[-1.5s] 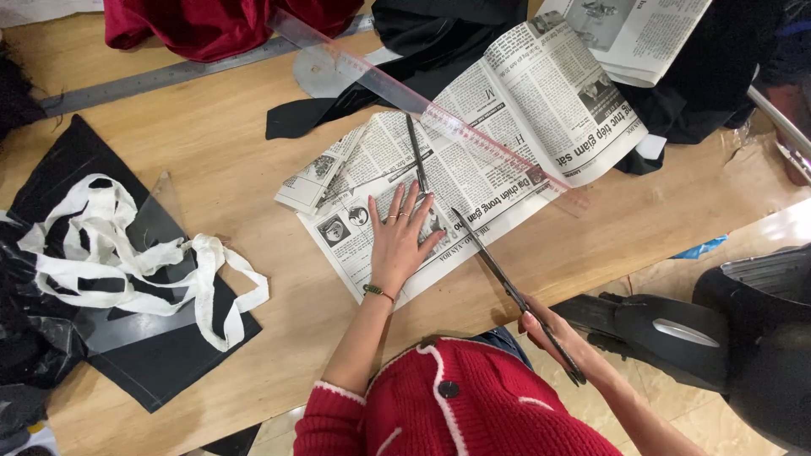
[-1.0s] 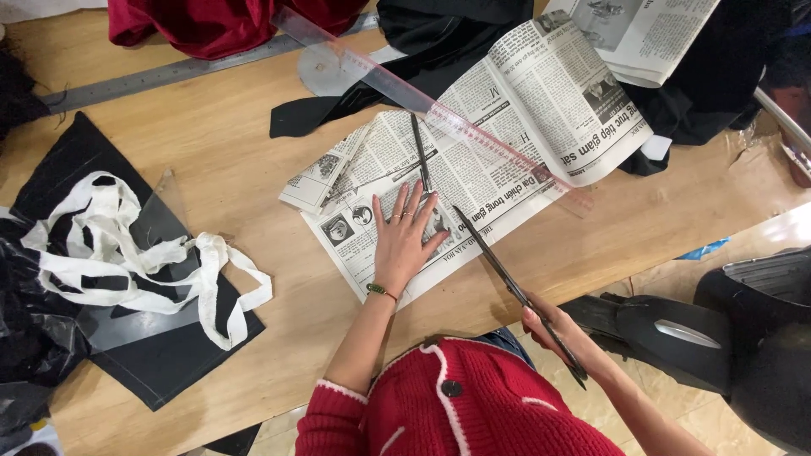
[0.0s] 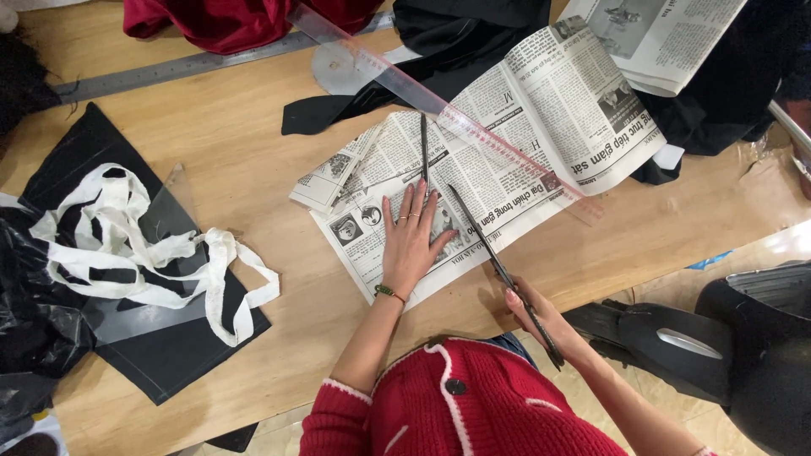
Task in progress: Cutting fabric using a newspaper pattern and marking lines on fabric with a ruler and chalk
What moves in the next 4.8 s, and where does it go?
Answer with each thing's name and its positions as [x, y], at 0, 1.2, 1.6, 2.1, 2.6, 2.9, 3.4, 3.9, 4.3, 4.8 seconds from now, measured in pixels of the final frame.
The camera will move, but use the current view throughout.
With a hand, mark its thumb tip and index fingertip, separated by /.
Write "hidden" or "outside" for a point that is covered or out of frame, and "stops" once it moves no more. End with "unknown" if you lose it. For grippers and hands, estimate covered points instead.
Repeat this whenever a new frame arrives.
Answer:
large black tailor's scissors: [506, 275] [492, 255] [485, 246] [495, 253] [510, 248] [510, 247] [511, 224] [503, 219] [495, 218] [475, 215]
large newspaper sheet: [499, 162] [492, 163] [492, 163] [487, 157] [493, 157] [486, 171] stops
left hand: [457, 231]/[436, 195] [459, 231]/[430, 189] [459, 231]/[429, 188] [360, 189]/[320, 167] [408, 237]/[372, 205] [393, 259]/[364, 217] [399, 261]/[422, 250] [401, 261]/[421, 248] [399, 263]/[415, 244] [394, 265]/[410, 241]
right hand: [505, 288]/[493, 282] [486, 265]/[484, 260] [478, 254]/[478, 256] [494, 259]/[483, 270] [522, 249]/[512, 271] [517, 245]/[507, 266] [514, 221]/[506, 239] [511, 230]/[502, 218] [496, 231]/[490, 215] [479, 228]/[476, 218]

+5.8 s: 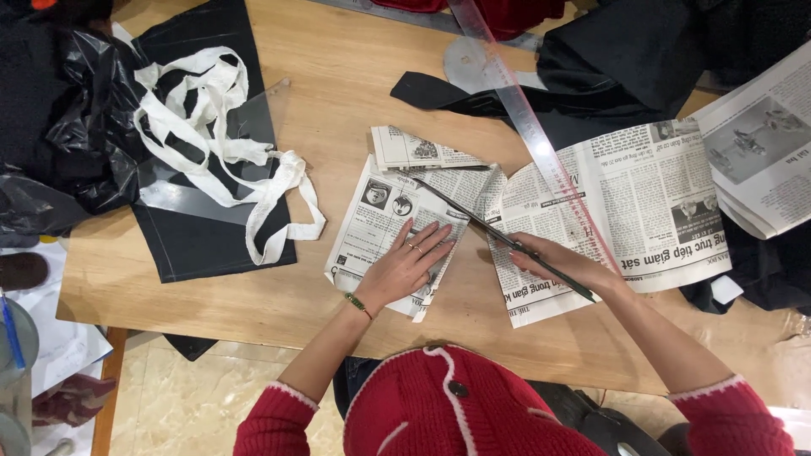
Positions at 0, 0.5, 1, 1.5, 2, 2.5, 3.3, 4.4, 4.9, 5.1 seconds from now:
large black tailor's scissors: [507, 241] [496, 235] [522, 262] [589, 355] [587, 431] [547, 405] [527, 382] [519, 357] stops
large newspaper sheet: [554, 218] [552, 218] [550, 217] [585, 212] [582, 216] [584, 216] [584, 216] [576, 217] stops
left hand: [427, 263]/[457, 244] [426, 264]/[456, 241] [437, 261]/[448, 227] [533, 274]/[529, 237] [490, 304]/[501, 234] [480, 328]/[483, 259] [477, 332]/[481, 258] [460, 306]/[438, 236] stops
right hand: [504, 252]/[498, 251] [493, 245]/[489, 242] [521, 281]/[519, 263] [598, 370]/[565, 348] outside [557, 426]/[528, 424] [524, 408]/[525, 370] [513, 373]/[505, 345] [509, 363]/[503, 337] [512, 362]/[501, 338]

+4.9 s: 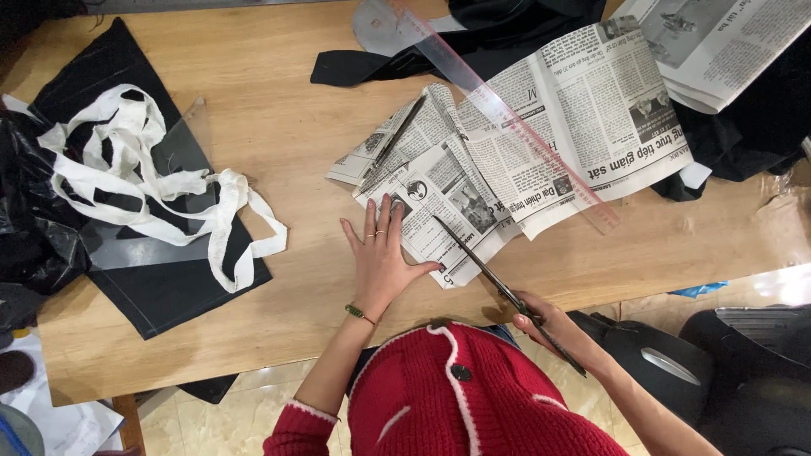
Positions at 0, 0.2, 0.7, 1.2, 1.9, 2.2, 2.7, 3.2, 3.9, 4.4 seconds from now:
large black tailor's scissors: [509, 295] [508, 292] [486, 274] [481, 269] [463, 254] [458, 252] [458, 254] [452, 253] [453, 255] [458, 257]
left hand: [443, 267]/[400, 205] [443, 268]/[401, 204] [443, 271]/[399, 202] [442, 271]/[398, 201] [442, 270]/[398, 202] [442, 271]/[398, 202] [441, 272]/[397, 202] [443, 264]/[398, 205] [424, 236]/[393, 198] [424, 235]/[393, 197]
right hand: [504, 305]/[494, 283] [506, 304]/[492, 285] [485, 290]/[475, 273] [476, 282]/[472, 268] [464, 268]/[464, 258] [460, 265]/[458, 257] [475, 263]/[465, 263] [467, 261]/[461, 259] [468, 271]/[466, 263] [464, 272]/[462, 262]

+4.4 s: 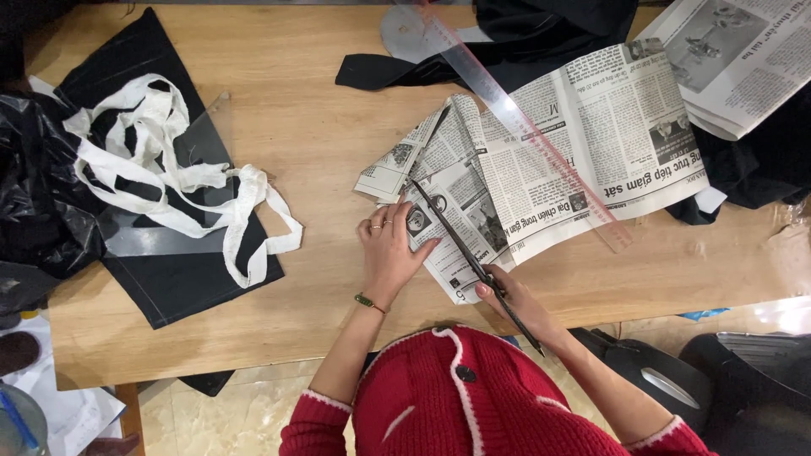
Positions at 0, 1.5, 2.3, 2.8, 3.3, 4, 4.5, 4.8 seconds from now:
large black tailor's scissors: [480, 271] [747, 214] [773, 229] stops
large newspaper sheet: [542, 160] [541, 166] [541, 166] [541, 166] [548, 166] [561, 181] outside [659, 26]
small newspaper pattern piece: hidden [461, 223] [451, 220] [293, 273] [313, 251] [313, 259] [323, 251] [326, 252]
black pen: [427, 144] [427, 144] [427, 144] [427, 144] [394, 138] [472, 183] hidden hidden
clear plastic ruler with red markings: [511, 114] [511, 114] [530, 84] [596, 60] [607, 106] stops
left hand: [438, 244]/[410, 204] [404, 224]/[373, 198] [428, 209]/[413, 211] [241, 255]/[231, 252] [318, 201]/[292, 186] [390, 220]/[370, 195] [347, 262]/[322, 238] [353, 262]/[332, 239]
right hand: [477, 284]/[474, 273] [740, 207]/[776, 211] [596, 138]/[606, 142] [648, 55]/[662, 31] [419, 139]/[411, 135] [485, 189]/[471, 151] outside outside

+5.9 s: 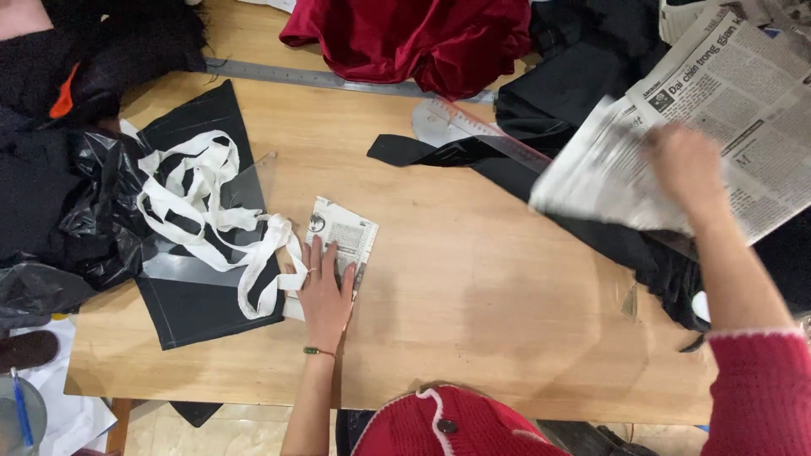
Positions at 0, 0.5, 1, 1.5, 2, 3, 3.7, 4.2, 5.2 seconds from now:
large newspaper sheet: [697, 139] [686, 15] [687, 98] stops
small newspaper pattern piece: [332, 257] [321, 236] [318, 216] [309, 198] [290, 185] [295, 164] stops
black pen: hidden hidden hidden hidden [614, 160] [603, 251] [550, 315] [544, 289] [588, 193]
clear plastic ruler with red markings: [532, 155] [532, 155] [587, 188] [639, 125] [680, 136] stops
large black fabric with chalk lines: [596, 228] [596, 228] [596, 228] [596, 228] [620, 184] [620, 228] [569, 267] [549, 275] [539, 261]
left hand: [351, 266]/[336, 245] [338, 244]/[322, 224] [329, 223]/[315, 205] [360, 213]/[345, 194] [336, 203]/[328, 185] [497, 273]/[497, 244] [431, 330]/[418, 283] [483, 323]/[482, 282] [463, 289]/[459, 250]
right hand: [660, 140]/[664, 146] [662, 53]/[684, 24] [597, 209]/[598, 178] [678, 148]/[698, 127] [614, 175]/[631, 172] [602, 261]/[615, 247] [558, 324]/[574, 301] [549, 294]/[565, 272] [588, 205]/[602, 186]

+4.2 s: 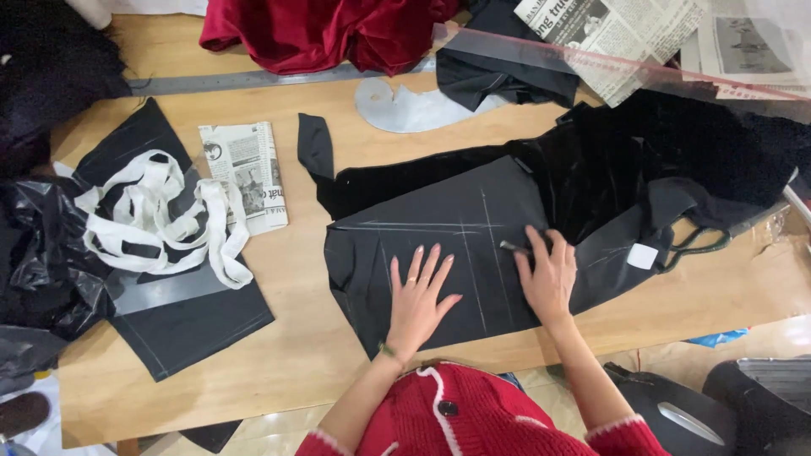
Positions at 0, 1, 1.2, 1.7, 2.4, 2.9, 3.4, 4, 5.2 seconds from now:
small newspaper pattern piece: [243, 177] [243, 177] [243, 177] [243, 177] [243, 177] [243, 177] [243, 177] [234, 169] [458, 271]
black pen: [516, 250] [541, 146] [578, 139] [603, 177] [741, 245] [731, 264] stops
left hand: [462, 296]/[452, 256] [437, 267]/[424, 230] [428, 251]/[412, 215] [406, 230]/[389, 195] [499, 316]/[504, 276] [502, 321]/[509, 282] [469, 278]/[462, 245] [259, 202]/[255, 206] [425, 292]/[404, 261]
right hand: [521, 254]/[532, 229] [544, 158]/[553, 136] [574, 154]/[591, 132] [609, 185]/[621, 166] [733, 247]/[776, 260] [554, 233]/[571, 200] [571, 220]/[588, 190] [623, 260]/[634, 245] [465, 266]/[491, 229]

